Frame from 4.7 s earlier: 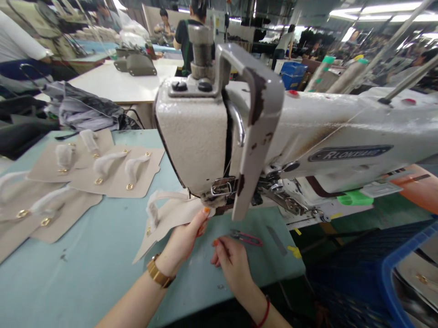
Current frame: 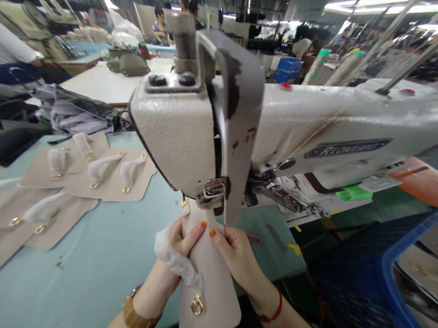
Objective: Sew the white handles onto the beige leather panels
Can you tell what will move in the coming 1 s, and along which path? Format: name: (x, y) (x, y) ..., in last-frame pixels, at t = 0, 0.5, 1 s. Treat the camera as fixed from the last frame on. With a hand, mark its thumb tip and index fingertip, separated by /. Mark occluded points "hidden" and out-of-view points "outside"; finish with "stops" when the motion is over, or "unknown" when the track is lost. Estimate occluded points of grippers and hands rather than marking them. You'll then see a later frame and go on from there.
beige leather panel with white handle: (204, 269) (201, 255) (193, 247)
right hand: (212, 231)/(220, 249) (210, 216)/(211, 232) (206, 210)/(208, 229)

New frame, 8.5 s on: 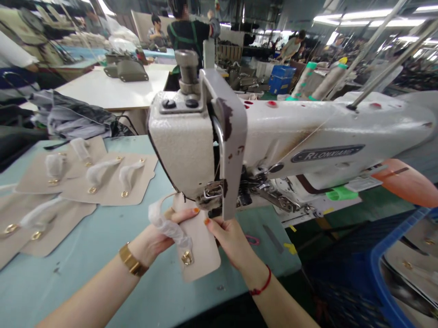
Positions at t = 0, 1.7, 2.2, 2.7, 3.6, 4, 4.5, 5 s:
beige leather panel with white handle: (195, 240) (193, 228) (195, 233) (201, 230) (199, 228) (199, 225) (196, 226) (188, 222)

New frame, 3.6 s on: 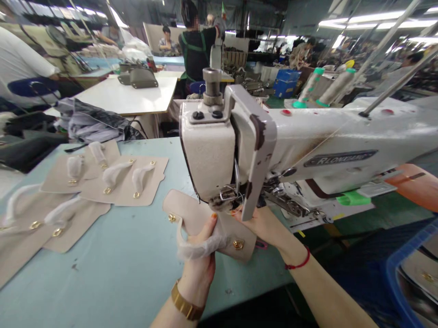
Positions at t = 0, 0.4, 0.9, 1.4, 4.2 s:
beige leather panel with white handle: (209, 230) (208, 227) (206, 228) (198, 224) (182, 223)
right hand: (234, 213)/(240, 226) (230, 215)/(239, 229) (222, 217)/(223, 232) (217, 217)/(217, 232) (227, 227)/(219, 238)

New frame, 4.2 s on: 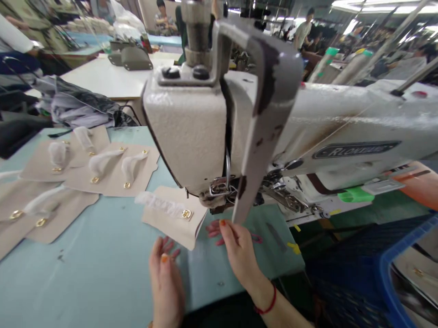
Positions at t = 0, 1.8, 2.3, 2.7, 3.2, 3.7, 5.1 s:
beige leather panel with white handle: (174, 215) (159, 219) (164, 218) (167, 216) (166, 212) (156, 220) (170, 257)
left hand: (165, 253)/(164, 232) (200, 207)/(198, 205) unknown
right hand: (221, 221)/(212, 232) (214, 216)/(210, 240) (211, 205)/(205, 225) (207, 202)/(202, 221) (208, 205)/(203, 222) (212, 254)/(207, 258) (218, 245)/(213, 253)

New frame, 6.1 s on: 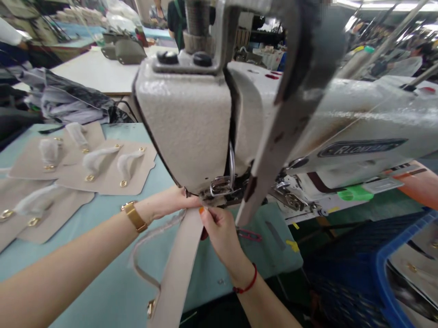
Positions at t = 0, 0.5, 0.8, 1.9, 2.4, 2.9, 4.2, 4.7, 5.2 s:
beige leather panel with white handle: (177, 269) (204, 274) (207, 274) (206, 261) (203, 259) (146, 281) (177, 167) stops
beige leather panel with white handle: hidden hidden hidden outside outside outside outside outside (159, 325)
left hand: (205, 201)/(202, 191) (210, 205)/(210, 192) (206, 206)/(206, 196) (200, 203)/(202, 194) (196, 202)/(199, 193) (162, 235)/(145, 213) outside unknown
right hand: (202, 210)/(205, 229) (209, 212)/(216, 226) (211, 212)/(221, 227) unknown

